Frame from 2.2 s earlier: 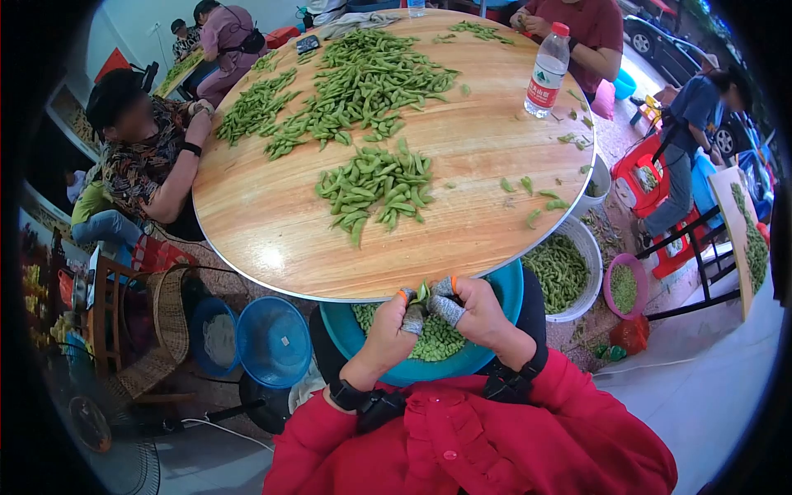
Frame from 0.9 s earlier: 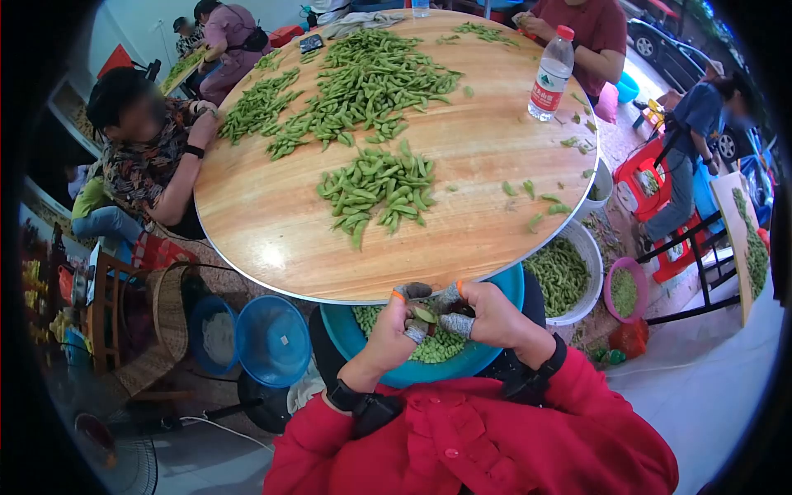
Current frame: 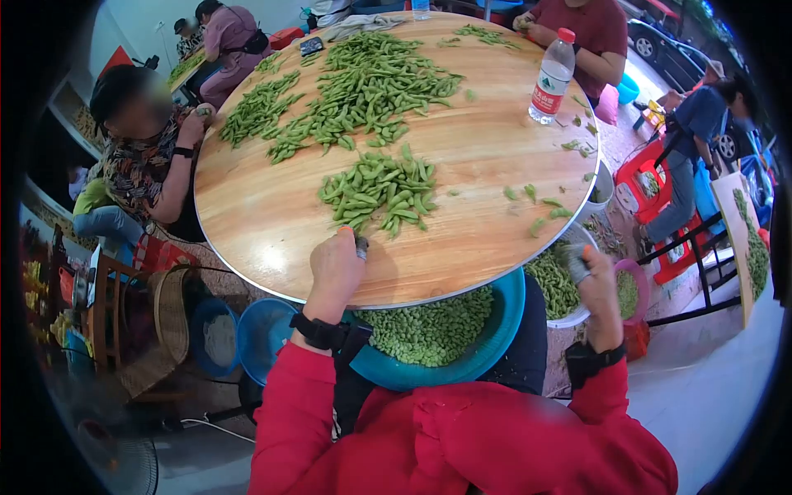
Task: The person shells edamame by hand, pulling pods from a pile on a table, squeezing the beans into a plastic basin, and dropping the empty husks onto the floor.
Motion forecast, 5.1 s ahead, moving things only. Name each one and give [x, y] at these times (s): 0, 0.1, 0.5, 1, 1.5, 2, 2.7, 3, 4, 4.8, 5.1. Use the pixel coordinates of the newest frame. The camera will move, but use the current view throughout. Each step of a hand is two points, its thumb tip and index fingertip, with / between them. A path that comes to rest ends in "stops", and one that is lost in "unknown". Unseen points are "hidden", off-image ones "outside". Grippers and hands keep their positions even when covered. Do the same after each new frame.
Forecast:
green edamame pod: [359, 234] [363, 234] [426, 297] [425, 305] [426, 304] [426, 310] [430, 312] [427, 312] [442, 297] [440, 307] [430, 303]
left hand: [364, 244]/[348, 239] [370, 250]/[357, 246] [418, 306]/[415, 304] [424, 316]/[423, 313] [432, 318]/[429, 301] [428, 318]/[435, 314] [428, 331]/[429, 318] [421, 335]/[422, 320] [426, 315]/[421, 310] [425, 323]/[424, 319] [421, 325]/[420, 307]
right hand: [566, 257]/[561, 253] [539, 267]/[534, 260] [440, 300]/[433, 308] [434, 309]/[431, 313] [441, 307]/[432, 305] [438, 318]/[438, 315] [451, 326]/[452, 320] [446, 323]/[442, 317] [439, 310]/[431, 307] [440, 316]/[430, 314] [432, 315]/[424, 313]

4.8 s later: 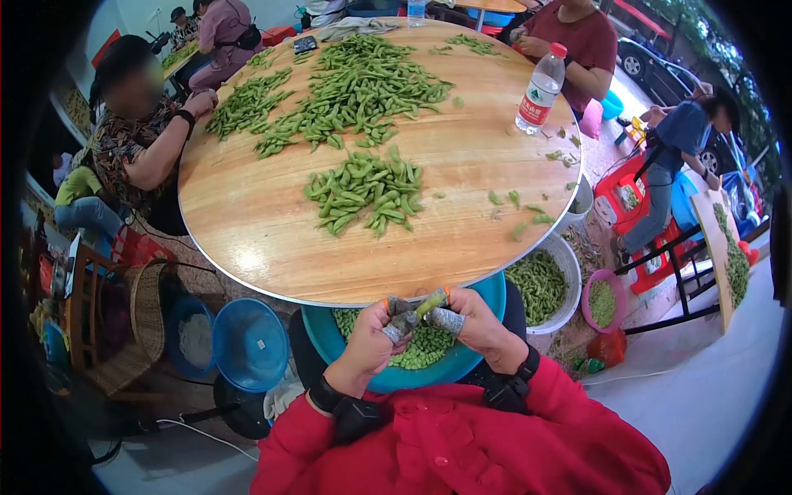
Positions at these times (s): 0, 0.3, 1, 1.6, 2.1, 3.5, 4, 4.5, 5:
green edamame pod: [429, 303] [422, 302] [405, 305] [403, 332] [561, 283] hidden hidden hidden hidden
green edamame pod: hidden hidden hidden hidden hidden [392, 280] [386, 287] [396, 313] [409, 313]
left hand: [412, 320]/[411, 317] [407, 324]/[406, 305] [385, 330]/[388, 313] [389, 331]/[398, 319] [389, 245]/[382, 237] [373, 263]/[365, 258] [392, 318]/[402, 320] [402, 320]/[395, 299] [409, 318]/[411, 297]
right hand: [427, 314]/[417, 312] [419, 313]/[411, 310] [402, 316]/[393, 311] [410, 341]/[401, 333] [558, 288]/[558, 272] [458, 284]/[452, 268] [406, 295]/[398, 284] [416, 333]/[401, 315] [426, 328]/[420, 318]

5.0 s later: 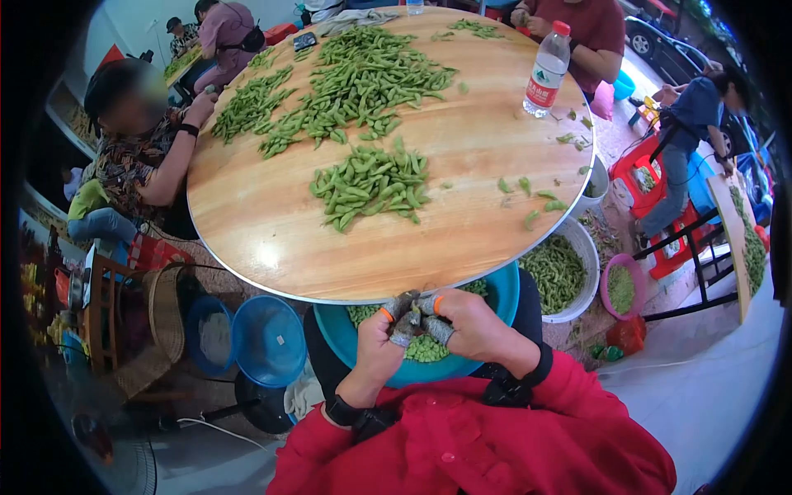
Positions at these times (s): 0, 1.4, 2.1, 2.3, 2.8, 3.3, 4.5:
green edamame pod: [416, 309] [436, 310] [434, 308] [433, 306] [428, 307] [425, 300] [440, 294]
left hand: [415, 315]/[417, 293] [431, 320]/[428, 307] [429, 315]/[427, 303] [430, 313]/[425, 302] [420, 311]/[422, 300] [422, 303]/[429, 292] [429, 316]/[430, 299]
right hand: [432, 325]/[426, 315] [447, 309]/[437, 309] [442, 306]/[436, 304] [442, 306]/[436, 303] [443, 312]/[435, 300] [445, 315]/[440, 305] [444, 304]/[442, 307]

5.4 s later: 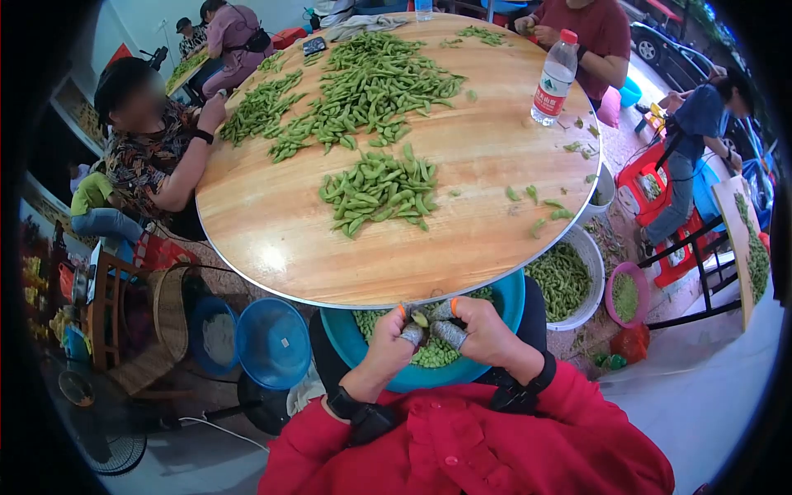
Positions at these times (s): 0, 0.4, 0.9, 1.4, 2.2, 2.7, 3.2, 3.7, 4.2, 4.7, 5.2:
green edamame pod: hidden hidden [398, 201] [437, 266] [447, 302] [450, 305] [436, 308] [432, 301] [427, 317] [590, 280] hidden
left hand: [423, 323]/[430, 316] [431, 314]/[432, 300] [395, 204]/[395, 192] [418, 262]/[415, 254] [441, 323]/[436, 306] [436, 326]/[435, 314] [435, 322]/[440, 315] [429, 309]/[429, 310] [418, 321]/[431, 312] [411, 247]/[410, 236] [409, 205]/[404, 198]
right hand: [440, 328]/[431, 316] [558, 283]/[557, 272] [496, 274]/[493, 255] [440, 286]/[434, 275] [464, 301]/[453, 306] [462, 301]/[458, 306] [456, 305]/[443, 311] [445, 307]/[443, 310] [442, 325]/[445, 321] [584, 277]/[587, 274] [511, 269]/[506, 258]

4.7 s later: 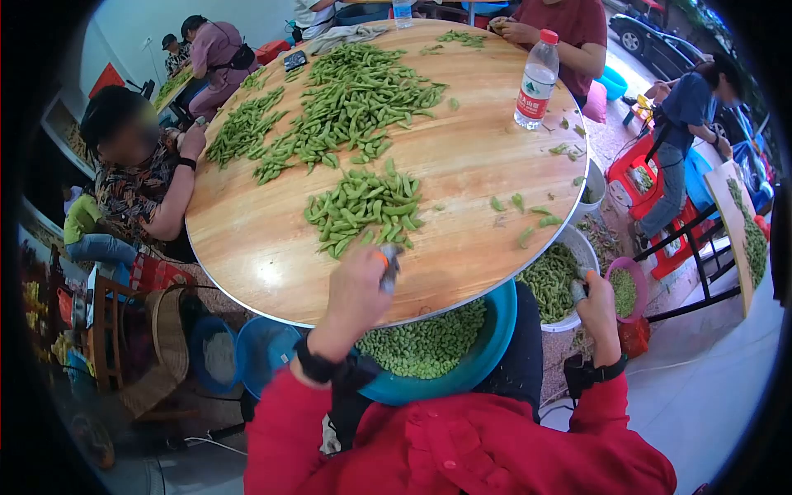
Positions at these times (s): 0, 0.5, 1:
green edamame pod: hidden [392, 220] [424, 302]
left hand: [395, 269]/[393, 257] [391, 225]/[386, 218] [418, 314]/[413, 310]
right hand: [575, 284]/[577, 280] [497, 285]/[491, 273] [435, 312]/[430, 318]

